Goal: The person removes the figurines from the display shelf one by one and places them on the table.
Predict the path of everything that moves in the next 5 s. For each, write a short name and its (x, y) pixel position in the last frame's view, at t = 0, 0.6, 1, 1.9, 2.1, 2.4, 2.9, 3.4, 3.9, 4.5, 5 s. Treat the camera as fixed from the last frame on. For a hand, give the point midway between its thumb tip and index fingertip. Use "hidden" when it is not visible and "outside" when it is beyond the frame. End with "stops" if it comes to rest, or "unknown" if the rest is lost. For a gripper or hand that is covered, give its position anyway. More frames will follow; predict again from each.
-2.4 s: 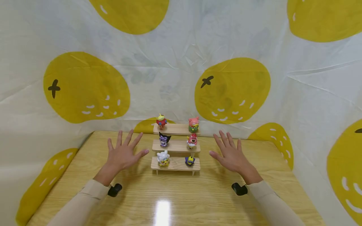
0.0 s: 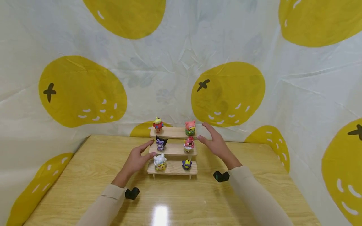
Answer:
pink and green figurine: (190, 128) (190, 128) (190, 128) (192, 127) (194, 127) (196, 127) (200, 127) (203, 128) (206, 129) (210, 130) (213, 130)
right hand: (204, 130) (198, 126) (193, 126) (194, 126) (196, 126) (199, 126) (202, 126) (205, 127) (208, 129) (213, 128) (217, 130)

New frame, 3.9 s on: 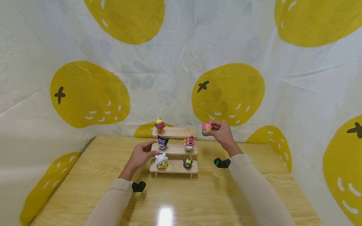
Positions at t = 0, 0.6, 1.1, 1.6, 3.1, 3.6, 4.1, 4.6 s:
pink and green figurine: (206, 129) (210, 130) (214, 130) (217, 131) (226, 134) (228, 134) (230, 136) (232, 138)
right hand: (208, 129) (213, 128) (217, 130) (220, 130) (229, 133) (231, 134) (233, 135) (235, 137)

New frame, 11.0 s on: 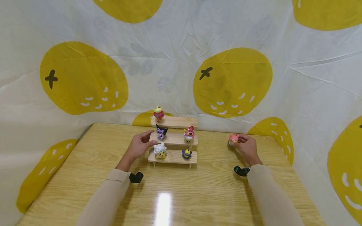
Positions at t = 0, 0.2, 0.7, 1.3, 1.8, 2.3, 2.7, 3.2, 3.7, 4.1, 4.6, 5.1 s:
right hand: (237, 140) (237, 140) (237, 140) (237, 140) (237, 140) (237, 141) (237, 140) (236, 141) (236, 141) (236, 141) (238, 139) (244, 132)

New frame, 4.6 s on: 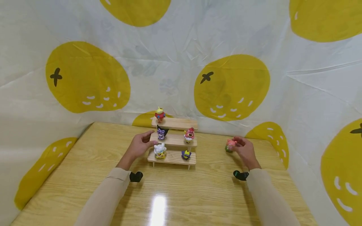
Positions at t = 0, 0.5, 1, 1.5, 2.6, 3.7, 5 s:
right hand: (236, 142) (242, 135) (238, 132) (228, 126) (205, 116) (184, 113) (163, 111)

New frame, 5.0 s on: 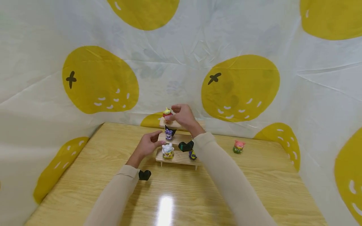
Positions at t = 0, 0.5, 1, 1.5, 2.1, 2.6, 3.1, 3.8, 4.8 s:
yellow and red figurine: (167, 115) (167, 115) (168, 115) (170, 113) (178, 111) (186, 110) (191, 110) (196, 110) (203, 113)
right hand: (171, 112) (168, 113) (168, 114) (170, 112) (179, 109) (187, 108) (192, 108) (198, 108) (205, 111)

